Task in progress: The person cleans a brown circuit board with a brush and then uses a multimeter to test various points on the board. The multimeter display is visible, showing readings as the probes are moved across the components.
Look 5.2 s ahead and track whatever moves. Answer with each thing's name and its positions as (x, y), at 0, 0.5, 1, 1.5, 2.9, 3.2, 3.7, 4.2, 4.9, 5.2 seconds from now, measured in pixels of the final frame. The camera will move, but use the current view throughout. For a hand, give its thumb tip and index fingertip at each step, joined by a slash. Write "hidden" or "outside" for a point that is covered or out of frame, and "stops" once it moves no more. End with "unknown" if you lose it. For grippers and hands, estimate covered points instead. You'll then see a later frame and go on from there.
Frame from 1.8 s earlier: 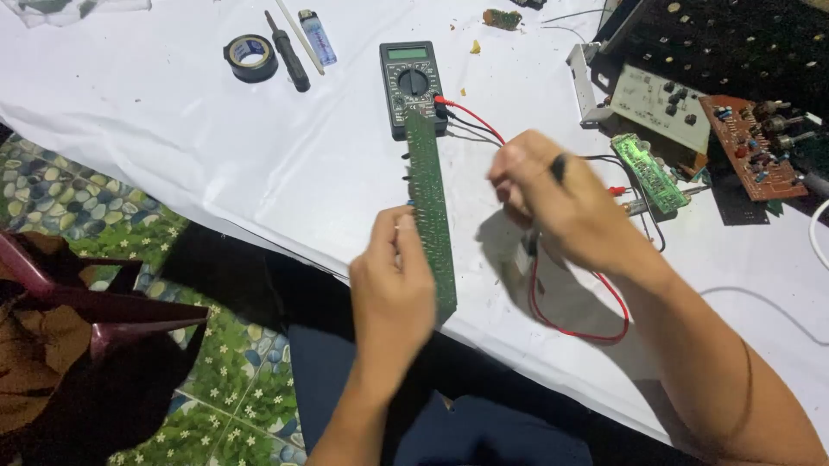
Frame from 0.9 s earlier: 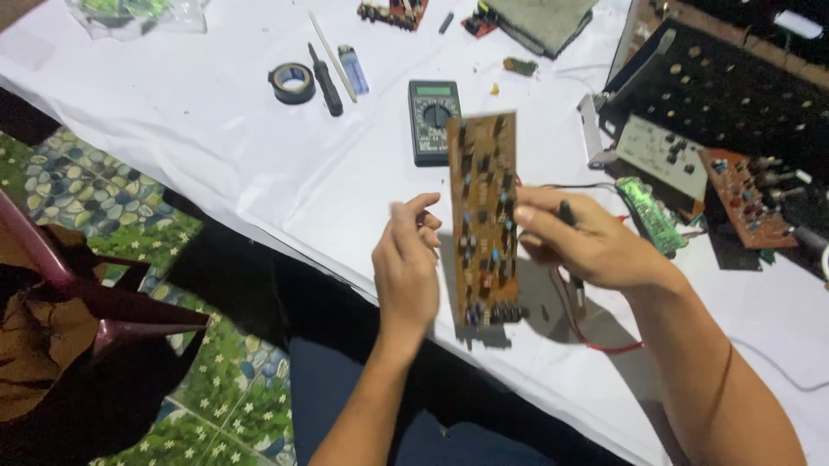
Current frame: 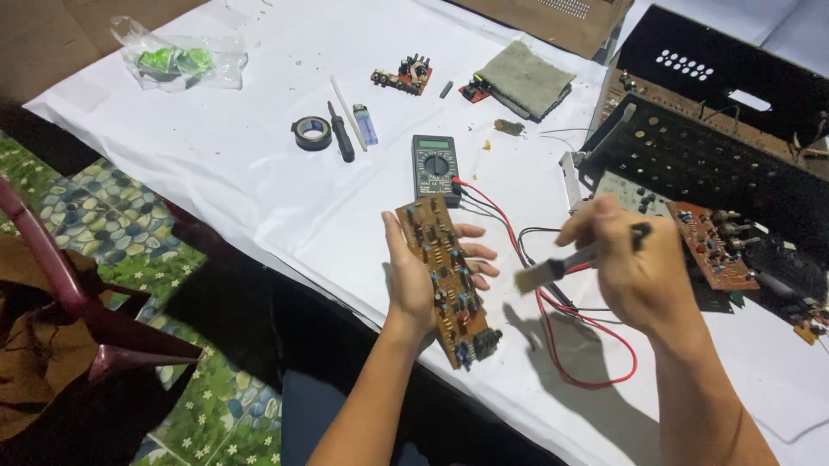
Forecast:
long brown circuit board: (448, 281) (463, 289) (463, 266) (457, 260) (426, 219) stops
small black-handled brush: (579, 259) (539, 244) (566, 268) (571, 291) (508, 281) (495, 280) (508, 288) (507, 268) (522, 257) (523, 273)
left hand: (385, 211)/(482, 237) (405, 213)/(493, 253) (407, 195)/(504, 226) (394, 192)/(484, 221) (367, 168)/(454, 196) (359, 170)/(444, 195) stops
right hand: (602, 197)/(560, 246) (538, 229)/(529, 252) (559, 248)/(554, 274) (560, 283)/(556, 295) (506, 289)/(500, 287) (490, 287)/(483, 283) (505, 295)/(497, 292) (505, 281)/(496, 272) (521, 260)/(512, 256) (521, 278)/(516, 279)

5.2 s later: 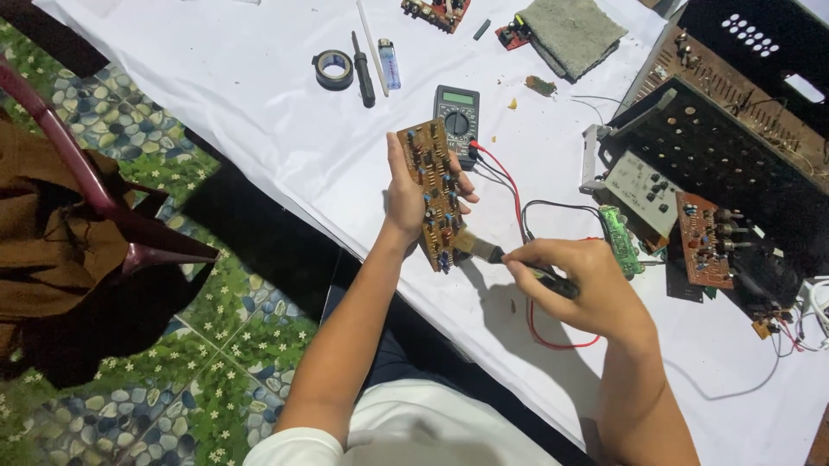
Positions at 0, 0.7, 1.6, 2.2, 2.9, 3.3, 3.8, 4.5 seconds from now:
long brown circuit board: (434, 193) (435, 194) (437, 196) (459, 203) (448, 244) (447, 248) (458, 238) (453, 258)
small black-handled brush: (514, 263) (508, 248) (527, 229) (558, 182) (575, 207) (532, 242) (534, 241) (528, 222)
left hand: (382, 137)/(460, 172) (384, 137)/(461, 174) (390, 137)/(461, 169) (425, 135)/(490, 181) (478, 164)/(447, 215) (472, 181)/(459, 213) (460, 202)/(464, 177) (448, 270)/(454, 213)
right hand: (512, 268)/(507, 267) (506, 254)/(500, 249) (528, 238)/(521, 229) (556, 184)/(552, 172) (575, 205)/(574, 201) (530, 243)/(528, 238) (527, 241)/(525, 238) (528, 224)/(525, 219)

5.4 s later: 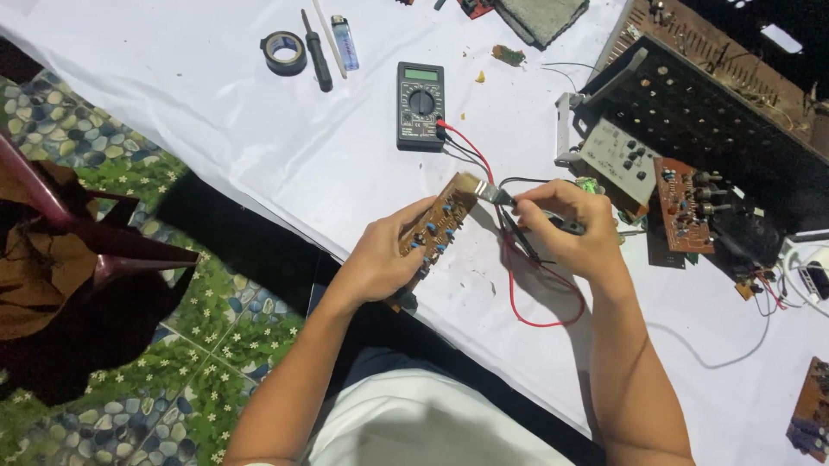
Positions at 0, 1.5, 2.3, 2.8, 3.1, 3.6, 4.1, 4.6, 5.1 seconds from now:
small black-handled brush: (517, 206) (522, 214) (515, 222) (499, 229) (511, 225) (492, 239) (502, 248) (512, 248) (509, 239)
right hand: (520, 207)/(519, 204) (526, 211)/(523, 208) (519, 222)/(515, 220) (496, 232)/(494, 229) (514, 225)/(510, 222) (489, 243)/(488, 239) (501, 252)/(498, 250) (508, 248)/(505, 251) (510, 238)/(504, 236)

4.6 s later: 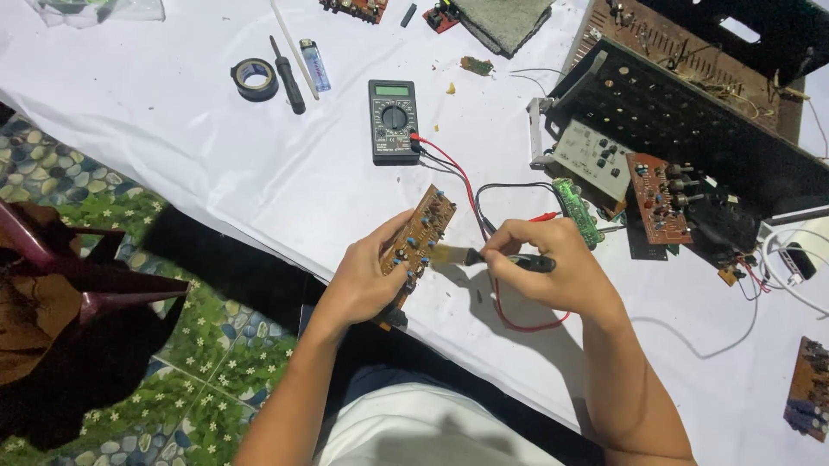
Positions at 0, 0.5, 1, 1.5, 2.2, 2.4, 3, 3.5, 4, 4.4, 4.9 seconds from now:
long brown circuit board: (411, 252) (411, 252) (418, 251) (416, 255) (467, 252) (453, 258) (460, 268) (462, 266) (460, 259) (459, 259) (439, 273)
small black-handled brush: (491, 258) (486, 248) (481, 259) (489, 260) (570, 278) (580, 279) (565, 284) (568, 272) (539, 263) (539, 264) (559, 246)
red and black test leads: (483, 227) (483, 227) (483, 227) (483, 227) (483, 227) (483, 227) (483, 227) (483, 227) (483, 227) (483, 227) (515, 241)
left hand: (410, 270)/(413, 211) (410, 266)/(414, 209) (416, 269)/(419, 211) (412, 263)/(416, 213) (446, 268)/(473, 221) (446, 268)/(462, 220) (456, 281)/(469, 226) (459, 278)/(473, 222) (452, 263)/(469, 219) (453, 264)/(469, 221) (431, 282)/(442, 232)
right hand: (487, 258)/(484, 261) (487, 248)/(481, 247) (476, 266)/(475, 263) (488, 258)/(481, 268) (568, 276)/(560, 274) (585, 275)/(574, 274) (570, 280)/(565, 271) (575, 263)/(560, 269) (550, 259)/(536, 265) (547, 263)/(534, 265) (569, 238)/(556, 246)

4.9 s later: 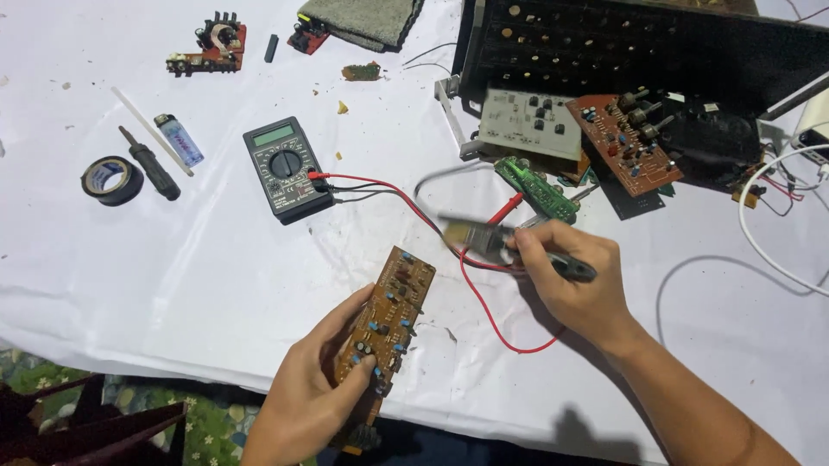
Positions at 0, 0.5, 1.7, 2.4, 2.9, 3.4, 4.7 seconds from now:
long brown circuit board: (381, 339) (382, 334) (404, 316) (415, 302) (421, 295) (424, 293) (460, 274)
small black-handled brush: (518, 250) (522, 262) (530, 294) (525, 302) (532, 294) (510, 295) (579, 297)
red and black test leads: (479, 252) (470, 235) (503, 201) stops
small green circuit board: (536, 190) (538, 190) (554, 176) stops
left hand: (371, 356)/(371, 285) (367, 349)/(371, 280) (389, 329)/(401, 262) (397, 318)/(418, 253) (403, 314)/(425, 246) (405, 314)/(423, 246) (440, 295)/(473, 234)
right hand: (525, 237)/(515, 250) (524, 243)/(519, 258) (528, 268)/(515, 289) (522, 280)/(522, 305) (540, 272)/(528, 292) (514, 291)/(501, 298) (592, 274)/(567, 297)

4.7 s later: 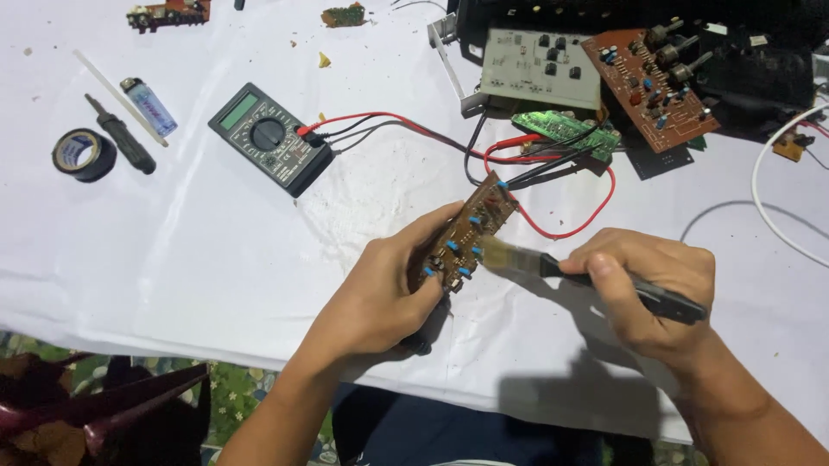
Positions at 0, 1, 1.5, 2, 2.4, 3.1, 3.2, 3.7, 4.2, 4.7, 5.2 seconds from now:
long brown circuit board: (453, 252) (449, 264) (448, 262) (450, 261) (450, 251) (449, 243) (446, 236) (447, 243) stops
small black-handled brush: (587, 277) (550, 294) (536, 289) (554, 288) (550, 283) (536, 270) (534, 277) (552, 294) (532, 289) (535, 289) (548, 294)
left hand: (431, 277)/(469, 207) (426, 281)/(466, 208) (428, 283)/(466, 209) (430, 280)/(463, 208) (430, 268)/(467, 202) (441, 258)/(482, 213) (444, 252)/(473, 207) (443, 262)/(476, 210) stops
right hand: (602, 253)/(573, 276) (567, 276)/(539, 289) (548, 278)/(525, 287) (569, 266)/(544, 286) (570, 265)/(541, 276) (548, 264)/(522, 257) (546, 265)/(522, 273) (565, 276)/(537, 287) (534, 273)/(519, 284) (541, 274)/(526, 289) (562, 275)/(540, 288)

